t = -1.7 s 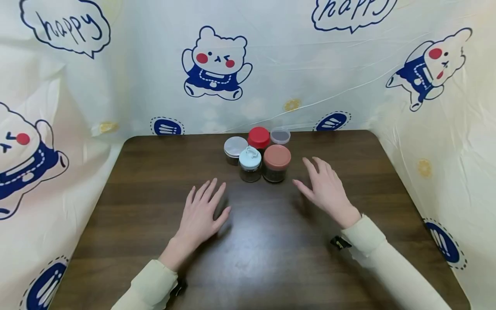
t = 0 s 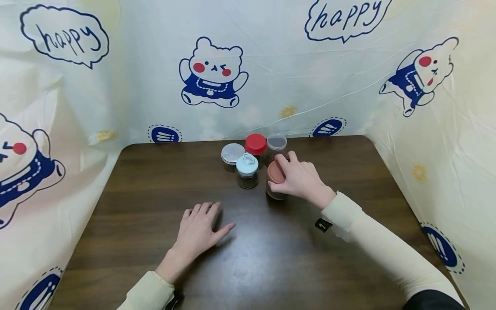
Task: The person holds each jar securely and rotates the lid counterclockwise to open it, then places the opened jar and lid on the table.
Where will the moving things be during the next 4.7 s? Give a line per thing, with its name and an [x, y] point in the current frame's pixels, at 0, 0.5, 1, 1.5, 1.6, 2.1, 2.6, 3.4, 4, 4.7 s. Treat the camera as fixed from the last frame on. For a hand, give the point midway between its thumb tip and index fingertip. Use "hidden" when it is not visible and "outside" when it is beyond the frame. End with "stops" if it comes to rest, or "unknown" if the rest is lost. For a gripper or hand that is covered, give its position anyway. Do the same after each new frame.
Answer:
pink screw lid: [278, 171] [275, 185] [274, 188] [271, 190] [270, 191] [268, 192] [266, 192] [248, 190] [252, 191] [252, 192]
wide clear jar of brown pellets: [277, 188] [265, 200] [260, 204] [257, 206] [258, 207] [259, 208] [258, 208] [248, 208] stops
left hand: [219, 215] [218, 211] [221, 210] [253, 207] [256, 206] [259, 202] [259, 203] [247, 199] stops
right hand: [266, 172] [264, 183] [261, 186] [260, 189] [259, 189] [255, 190] [252, 191] [274, 176] [251, 187] [240, 193]

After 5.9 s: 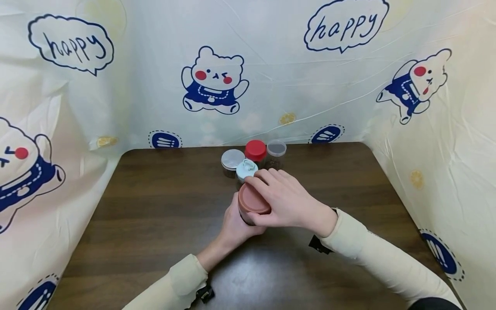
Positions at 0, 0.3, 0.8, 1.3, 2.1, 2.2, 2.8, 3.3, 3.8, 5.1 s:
right hand: [238, 198] [240, 200] [241, 200] [241, 199] [244, 198] [242, 199] [239, 201] [241, 201] [241, 201] [246, 204]

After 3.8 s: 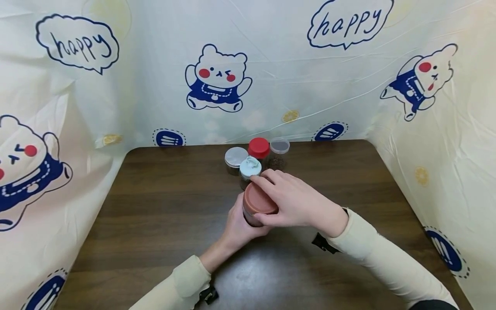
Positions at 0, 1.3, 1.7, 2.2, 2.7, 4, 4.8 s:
pink screw lid: [260, 198] [267, 203] [267, 202] [273, 196] [317, 167] [331, 162] [334, 162]
right hand: [245, 197] [250, 201] [251, 202] [260, 196] [307, 167] [323, 162] [317, 159]

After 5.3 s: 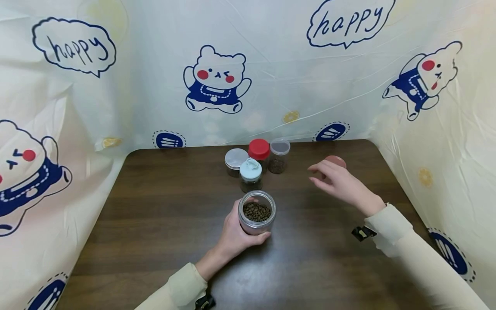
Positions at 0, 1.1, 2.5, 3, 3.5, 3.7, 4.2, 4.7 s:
wide clear jar of brown pellets: [257, 213] [261, 217] [265, 220] [267, 219] [291, 204] [309, 188] [352, 161] [367, 156]
left hand: [255, 216] [259, 219] [263, 223] [262, 223] [249, 210] [243, 208] [233, 205] [231, 208]
right hand: [304, 176] [262, 213] [257, 217] [259, 217] [286, 198] [307, 181] [351, 153] [369, 147]

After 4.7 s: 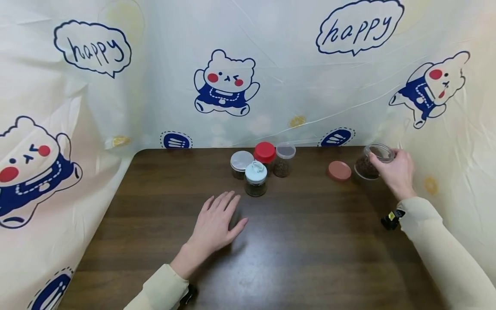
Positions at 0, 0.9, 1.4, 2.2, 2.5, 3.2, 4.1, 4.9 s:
right hand: [375, 153] [367, 158] [369, 157] [342, 167] [320, 179] [295, 205] [285, 155] [279, 149]

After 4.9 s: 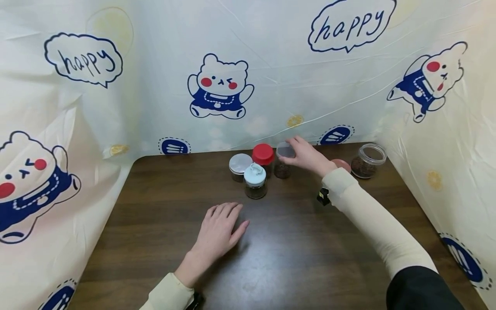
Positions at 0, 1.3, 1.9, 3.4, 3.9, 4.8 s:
slim clear jar with translucent lid: [284, 160] [289, 200] [283, 211] [276, 210] [271, 209] [260, 210]
left hand: [238, 215] [239, 218] [241, 220] [267, 216] [266, 214] [260, 212]
right hand: [276, 150] [288, 193] [283, 203] [270, 206] [273, 195] [265, 197]

